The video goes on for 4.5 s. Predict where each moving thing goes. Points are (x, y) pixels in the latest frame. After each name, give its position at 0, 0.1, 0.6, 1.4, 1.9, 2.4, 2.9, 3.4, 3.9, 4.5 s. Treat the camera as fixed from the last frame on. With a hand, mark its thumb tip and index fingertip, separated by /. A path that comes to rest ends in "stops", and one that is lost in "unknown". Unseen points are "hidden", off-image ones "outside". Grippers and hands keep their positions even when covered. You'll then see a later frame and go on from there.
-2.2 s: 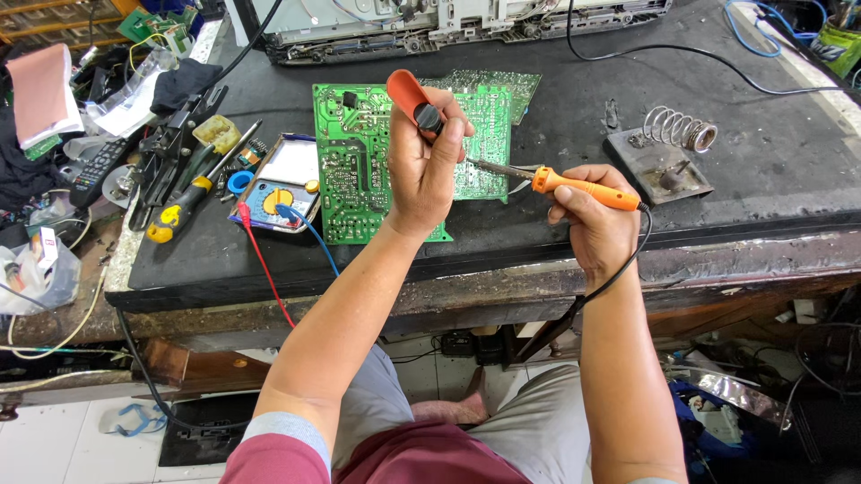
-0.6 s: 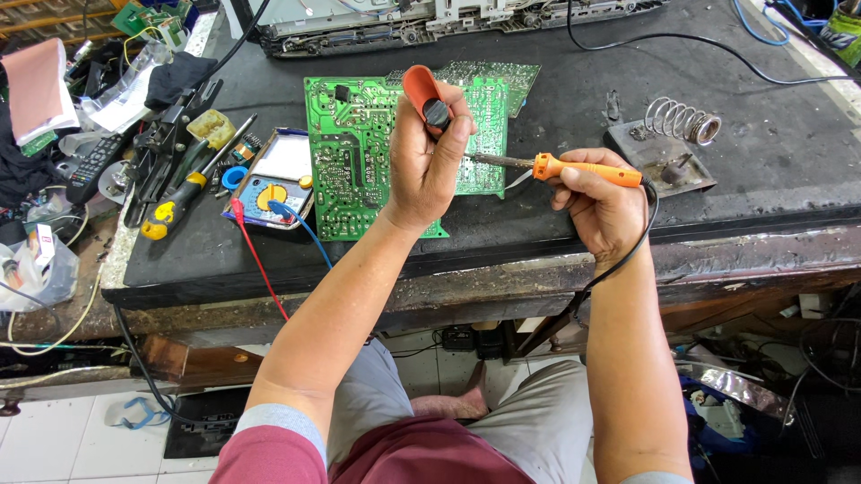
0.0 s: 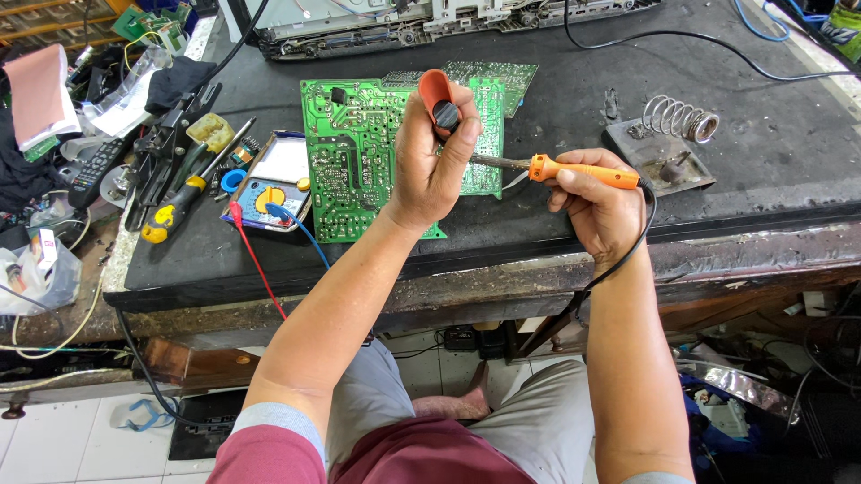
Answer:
orange-handled soldering iron: (554, 169) (554, 170) (555, 177) (549, 231) (559, 232) (558, 227) (558, 223) stops
red and black desoldering pump: (444, 114) (446, 114) (472, 148) (396, 321) (372, 313) stops
left hand: (471, 123)/(472, 107) (472, 124)/(472, 106) (497, 152)/(502, 140) (397, 329)/(412, 337) (398, 318)/(389, 296) (398, 310)/(389, 286) stops
right hand: (562, 175)/(563, 164) (561, 176)/(563, 164) (565, 180)/(568, 167) (551, 252)/(562, 233) (566, 246)/(575, 229) (561, 237)/(574, 226) (562, 233)/(574, 220) (560, 232)/(573, 217) (558, 231)/(573, 215) (563, 243)/(578, 217)

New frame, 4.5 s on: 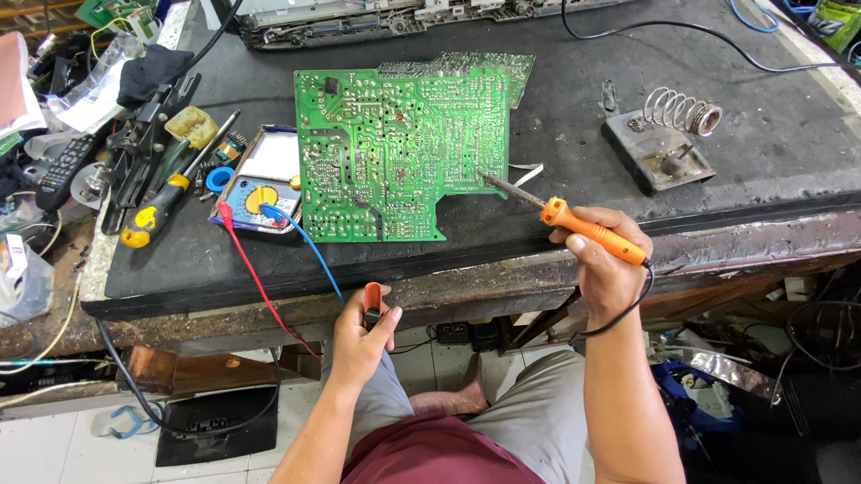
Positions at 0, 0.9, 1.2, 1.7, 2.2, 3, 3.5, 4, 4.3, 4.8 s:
red and black desoldering pump: (371, 311) (400, 230) (400, 232) (406, 204) (405, 147) (415, 157) (421, 158) (422, 156) (434, 154) (409, 239)
left hand: (396, 309)/(388, 289) (421, 237)/(403, 183) (422, 236)/(403, 180) (418, 223)/(423, 199) (438, 157)/(436, 126) (447, 159)/(449, 140) (453, 164)/(451, 141) (456, 164)/(453, 136) (466, 162)/(464, 134) (432, 263)/(445, 256)
right hand: (566, 239)/(580, 212) (575, 240)/(584, 218) (571, 243)/(578, 227) (559, 238)/(567, 225) (558, 236)/(564, 224) (557, 237)/(565, 223) (561, 233)/(566, 220) (560, 231)/(566, 219) (560, 231)/(565, 219) (569, 247)/(577, 232)

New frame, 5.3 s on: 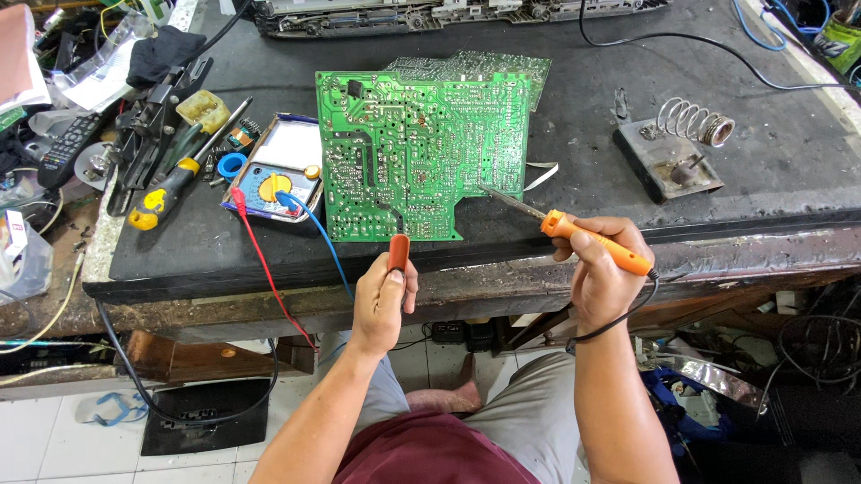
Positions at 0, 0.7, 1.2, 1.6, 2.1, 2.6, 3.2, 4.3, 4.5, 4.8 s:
orange-handled soldering iron: (565, 229) (567, 222) (565, 222) (564, 223) (557, 232) (550, 240) (524, 261) (511, 262) (527, 254) (537, 251)
left hand: (401, 274)/(419, 282) (415, 282)/(406, 242) stops
right hand: (576, 234)/(583, 228) (580, 226)/(586, 220) (578, 227)/(584, 221) (575, 230)/(582, 222) (566, 240)/(575, 231) (556, 248)/(566, 244) (513, 277)/(530, 269) (499, 277)/(511, 271) (521, 270)/(533, 259) (530, 265)/(548, 253)

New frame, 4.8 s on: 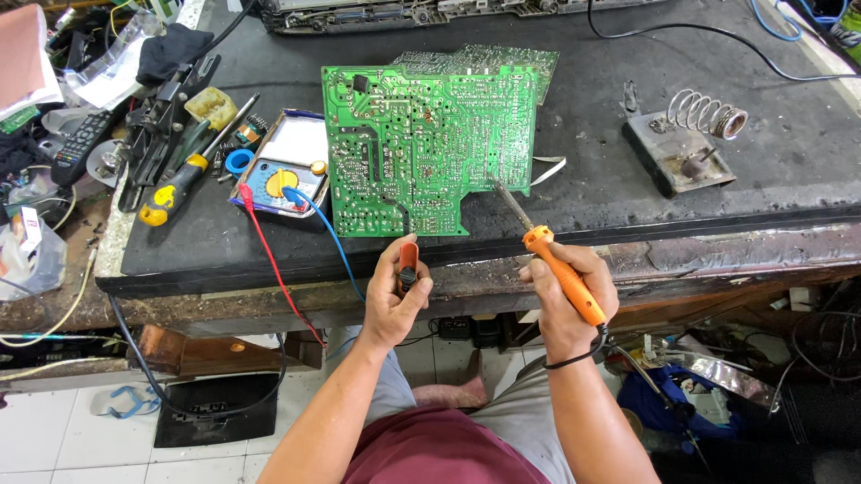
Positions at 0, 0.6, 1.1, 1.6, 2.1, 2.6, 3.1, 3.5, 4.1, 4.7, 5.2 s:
orange-handled soldering iron: (543, 249) (567, 229) (574, 213) (577, 203) (577, 202) (576, 206) (575, 208) (609, 219) (576, 212) (567, 213) (567, 212)
red and black desoldering pump: (408, 270) (408, 271) (406, 238) (437, 143) (448, 134) (463, 135) (476, 141) (440, 198) (435, 236) (419, 157) (448, 137)
left hand: (427, 281)/(412, 239) (427, 283)/(413, 240) (433, 248)/(443, 234) (471, 158)/(468, 123) (478, 147)/(477, 107) (494, 147)/(493, 108) (505, 153)/(507, 117) (472, 227)/(485, 222) (433, 244)/(456, 248) (453, 161)/(457, 150) (477, 148)/(481, 131)
right hand: (537, 262)/(555, 250) (570, 241)/(580, 229) (583, 231)/(589, 209) (589, 220)/(593, 195) (589, 219)/(593, 194) (584, 222)/(592, 196) (581, 225)/(589, 200) (620, 233)/(626, 214) (584, 223)/(593, 211) (578, 224)/(587, 209) (574, 224)/(587, 205)

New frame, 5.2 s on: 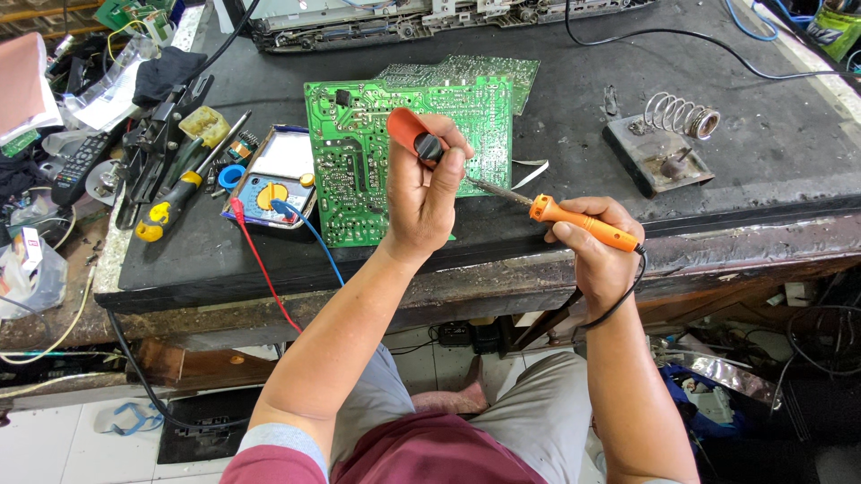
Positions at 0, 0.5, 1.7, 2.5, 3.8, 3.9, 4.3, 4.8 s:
orange-handled soldering iron: (552, 212) (552, 211) (545, 231) (512, 240) (506, 242) (507, 242) (515, 244) (539, 229)
red and black desoldering pump: (425, 144) (435, 144) (414, 256) (417, 254) stops
left hand: (453, 153)/(456, 137) (465, 148)/(465, 133) (432, 271)/(417, 237) (431, 267)/(415, 230) stops
right hand: (558, 224)/(570, 205) (556, 224)/(569, 202) (548, 242)/(564, 232) (500, 256)/(512, 244) (496, 253)/(504, 249) (496, 253)/(507, 249) (501, 257)/(518, 247) (541, 242)/(560, 230)

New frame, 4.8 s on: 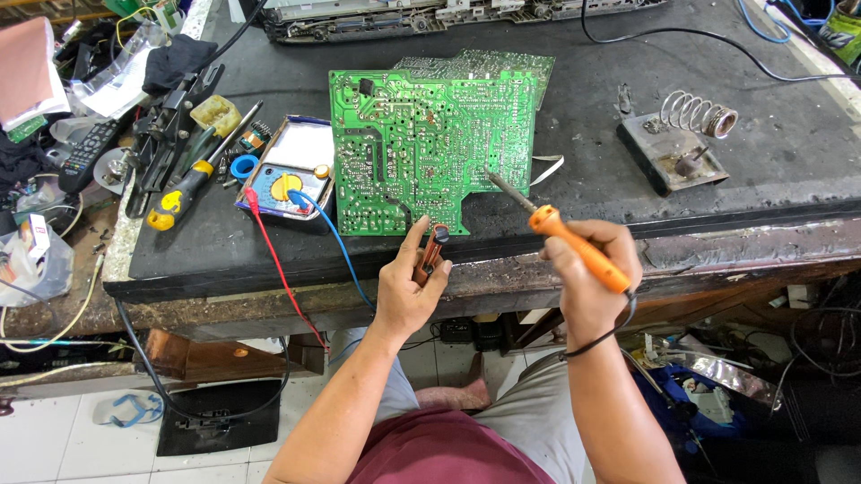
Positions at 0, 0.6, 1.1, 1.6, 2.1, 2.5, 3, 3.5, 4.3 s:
red and black desoldering pump: (432, 250) (430, 251) (431, 253) (433, 191) (445, 165) (443, 128) (458, 114) (495, 129) (426, 250)
left hand: (443, 265)/(423, 221) (443, 266)/(423, 221) (443, 266)/(424, 223) (442, 216)/(455, 187) (447, 163)/(469, 206) (474, 136)/(474, 124) (489, 127)/(484, 94) (517, 135)/(523, 120) (434, 252)/(449, 268)
right hand: (554, 240)/(574, 229) (569, 229)/(582, 221) (567, 235)/(581, 223) (569, 235)/(581, 222) (572, 231)/(583, 219) (569, 231)/(578, 219) (569, 230)/(579, 216) (575, 231)/(582, 221) (578, 238)/(589, 228)

